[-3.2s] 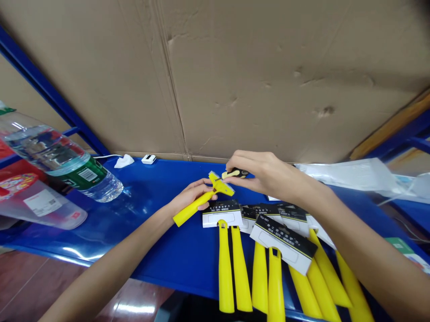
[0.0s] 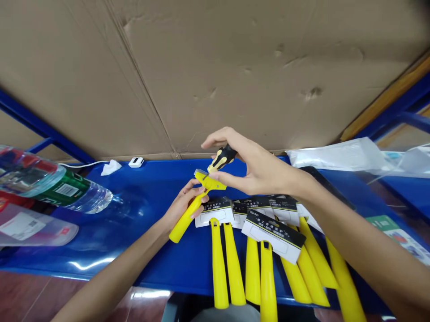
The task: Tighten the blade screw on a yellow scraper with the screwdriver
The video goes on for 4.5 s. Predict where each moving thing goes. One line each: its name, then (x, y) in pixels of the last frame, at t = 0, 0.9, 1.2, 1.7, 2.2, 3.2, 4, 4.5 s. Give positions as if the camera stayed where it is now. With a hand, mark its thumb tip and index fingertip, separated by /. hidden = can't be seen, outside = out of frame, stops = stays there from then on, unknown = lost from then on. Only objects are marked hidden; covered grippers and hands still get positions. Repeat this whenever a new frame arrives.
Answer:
yellow scraper: (194, 206) (193, 204) (193, 206) (194, 206) (191, 205) (192, 206) (180, 179) (178, 180)
black and yellow screwdriver: (221, 160) (219, 157) (221, 160) (217, 165) (213, 166) (217, 158) (214, 175) (211, 182)
left hand: (206, 186)/(202, 183) (204, 186)/(199, 181) (206, 186)/(201, 184) (206, 187)/(200, 184) (203, 186)/(199, 183) (206, 187)/(198, 183) (190, 187)/(188, 178) (185, 190)/(183, 184)
right hand: (212, 175)/(203, 151) (211, 171)/(208, 152) (210, 170)/(213, 160) (207, 174)/(213, 163) (208, 176)/(205, 163) (206, 170)/(211, 141) (185, 194)/(186, 176) (180, 201)/(181, 186)

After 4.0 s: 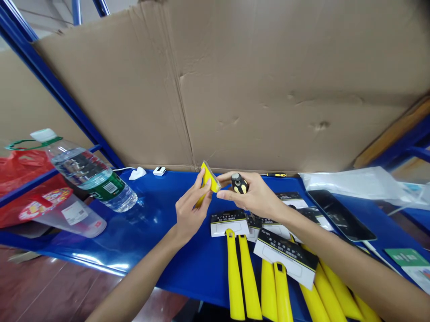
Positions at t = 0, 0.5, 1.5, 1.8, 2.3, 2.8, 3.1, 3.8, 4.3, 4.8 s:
yellow scraper: (206, 186) (204, 187) (201, 215) (207, 216) (257, 106) (251, 127) (261, 141) (275, 148) (269, 151) (270, 149)
black and yellow screwdriver: (239, 184) (237, 189) (284, 183) (289, 188) (277, 171) (289, 161) (307, 153) (309, 148) (358, 120) (362, 124)
black and white cardboard blade sleeve: (291, 200) (291, 200) (291, 200) (287, 205) (269, 165) (277, 161) (286, 151) (285, 133) (306, 111) (294, 111)
left hand: (213, 194)/(213, 186) (209, 196)/(208, 191) (211, 196)/(202, 192) (218, 196)/(207, 187) (284, 40)/(241, 58) (258, 108)/(236, 98) (267, 121)/(258, 104) (289, 135)/(286, 127) (312, 128)/(297, 135) (290, 118)/(280, 141)
right hand: (215, 197)/(213, 183) (212, 201)/(211, 190) (287, 205)/(278, 188) (291, 211)/(280, 189) (284, 172)/(265, 167) (274, 167)/(277, 168) (288, 158)/(288, 163) (302, 146)/(289, 145) (314, 121)/(320, 122) (324, 125)/(320, 99)

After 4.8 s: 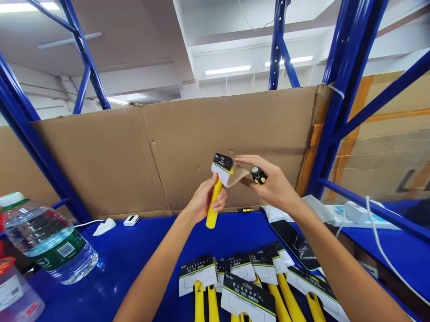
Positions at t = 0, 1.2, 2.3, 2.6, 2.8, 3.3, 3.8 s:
yellow scraper: (216, 194) (186, 262) hidden hidden (129, 255) stops
black and yellow screwdriver: (259, 176) (272, 197) (212, 248) (213, 249) (235, 252) (253, 269) (255, 269)
black and white cardboard blade sleeve: (224, 168) (201, 218) hidden hidden (137, 234) stops
pile of sleeved yellow scrapers: (249, 292) (249, 292) (166, 269) (163, 266) stops
left hand: (220, 173)/(222, 188) (203, 228)/(203, 243) unknown
right hand: (241, 176)/(235, 162) (248, 205)/(252, 201) (182, 261)/(197, 249) (209, 258)/(212, 243) (235, 257)/(232, 246) (238, 242)/(243, 237) (239, 247)/(244, 239)

